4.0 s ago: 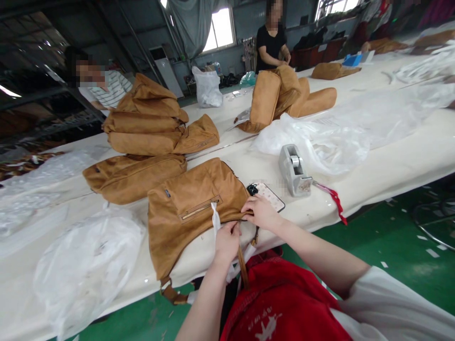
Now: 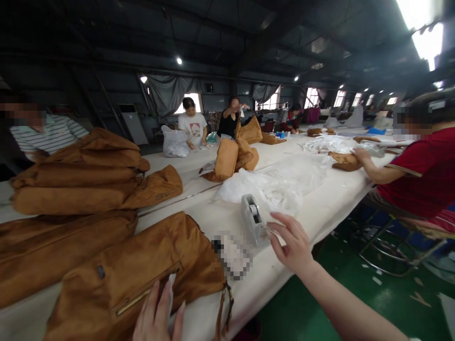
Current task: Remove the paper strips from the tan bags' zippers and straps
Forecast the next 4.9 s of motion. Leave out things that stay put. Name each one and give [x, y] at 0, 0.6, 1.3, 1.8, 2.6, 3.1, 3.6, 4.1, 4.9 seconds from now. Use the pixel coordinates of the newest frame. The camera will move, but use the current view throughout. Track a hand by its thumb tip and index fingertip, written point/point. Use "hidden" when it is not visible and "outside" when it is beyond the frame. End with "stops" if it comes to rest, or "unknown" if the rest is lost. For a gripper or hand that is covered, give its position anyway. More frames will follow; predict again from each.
tan shoulder bag: [135, 282] [132, 302] [143, 293] [143, 287] [142, 292] [143, 291] [144, 291] [150, 286] [155, 277]
left hand: [180, 303]/[168, 279] outside outside outside outside outside outside outside outside
right hand: [272, 236]/[267, 227] outside/[211, 327] outside outside [218, 325]/outside [214, 326]/outside outside [210, 329]/outside [230, 303]/[221, 303]

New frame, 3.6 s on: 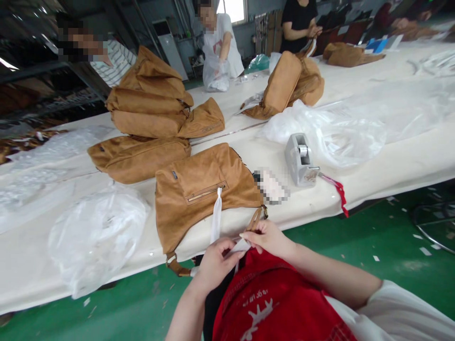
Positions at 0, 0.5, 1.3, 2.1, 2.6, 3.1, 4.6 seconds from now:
tan shoulder bag: [201, 189] [205, 188] [208, 184] [210, 182] [209, 185] [209, 186] [202, 192]
long white paper strip: [240, 247] [235, 258] [236, 256] [232, 254] [234, 248] [244, 235] [252, 216]
left hand: [242, 252]/[238, 259] [243, 240]/[240, 253] [247, 230]/[243, 243] [247, 230]/[238, 243] [252, 221]/[248, 232] [254, 216]/[255, 223] [251, 212]/[252, 212]
right hand: [241, 236]/[251, 246] [248, 223]/[258, 238] [264, 215]/[256, 213] [265, 215]/[256, 211] [264, 216]/[255, 215] [270, 211]/[265, 203] [256, 210]/[254, 219]

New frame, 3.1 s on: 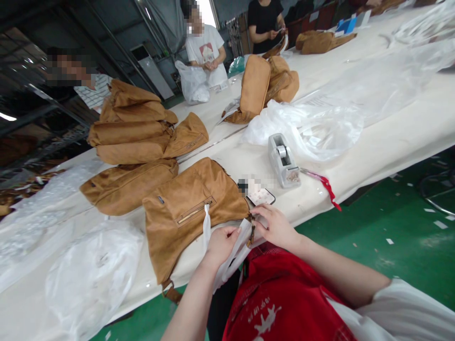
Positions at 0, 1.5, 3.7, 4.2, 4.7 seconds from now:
long white paper strip: [233, 253] [239, 230] hidden [243, 232] [244, 232]
left hand: [241, 230]/[245, 237] [237, 226]/[240, 226] unknown
right hand: [256, 222]/[250, 214] [241, 225]/[242, 233] [294, 176]/[296, 183] [244, 236]/[249, 241] [245, 239]/[247, 244]

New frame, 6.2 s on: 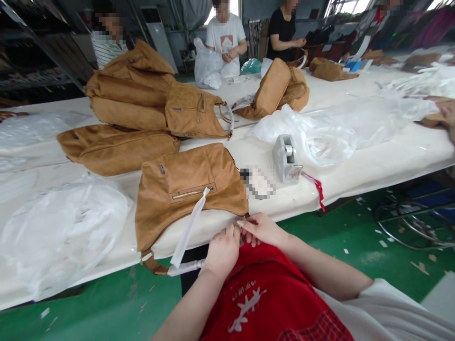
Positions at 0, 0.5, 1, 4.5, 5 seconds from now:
tan shoulder bag: [188, 189] [188, 189] [188, 188] [203, 199] [211, 200]
left hand: [232, 237]/[236, 233] [235, 236]/[237, 228] [231, 233]/[234, 224] [165, 275]/[165, 281] [87, 248]/[84, 251]
right hand: [237, 221]/[245, 235] [240, 229]/[243, 235] [243, 223]/[245, 235] [250, 191]/[249, 180] [230, 220]/[228, 203]

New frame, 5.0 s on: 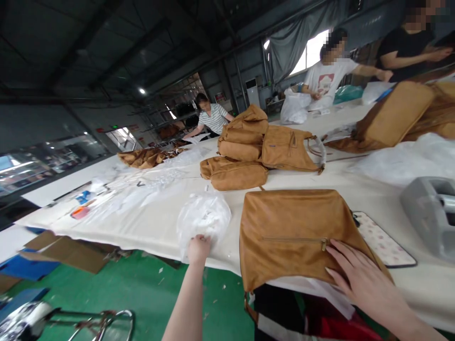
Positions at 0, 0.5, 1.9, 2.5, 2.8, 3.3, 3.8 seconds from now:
tan shoulder bag: [302, 237] [288, 234] [292, 231] stops
small white paper piece: hidden [218, 236] [310, 248] [314, 245] [312, 247] [313, 248] [309, 244]
left hand: [207, 238]/[204, 240] [221, 235]/[217, 235] [310, 247]/[314, 254] [315, 246]/[315, 247] [312, 247]/[314, 247] [314, 253]/[313, 243] [310, 244]/[310, 242]
right hand: [329, 272]/[326, 248] [333, 267]/[327, 248] [323, 250]/[321, 252] [325, 257]/[318, 257] [319, 246]/[320, 255] [318, 240]/[315, 249] [311, 242]/[313, 252]

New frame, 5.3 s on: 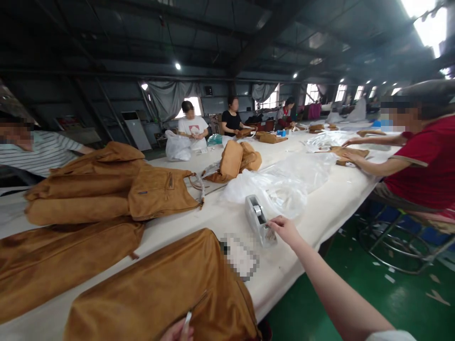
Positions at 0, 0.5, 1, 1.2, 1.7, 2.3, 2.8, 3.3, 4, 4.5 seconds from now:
small white paper piece: hidden hidden hidden [188, 322] [189, 330] [189, 335] [190, 325] stops
piece of clear tape: hidden [268, 228] [272, 233] [261, 254] [194, 320] [191, 325] hidden hidden hidden hidden
right hand: [269, 223]/[268, 227] [273, 232]/[271, 231] [274, 238]/[276, 245] [264, 257]/[266, 263] [196, 325]/[196, 334] [193, 322]/[195, 329] [197, 327]/[198, 338] [193, 329]/[195, 340] [193, 328]/[199, 335] [193, 326]/[193, 337]

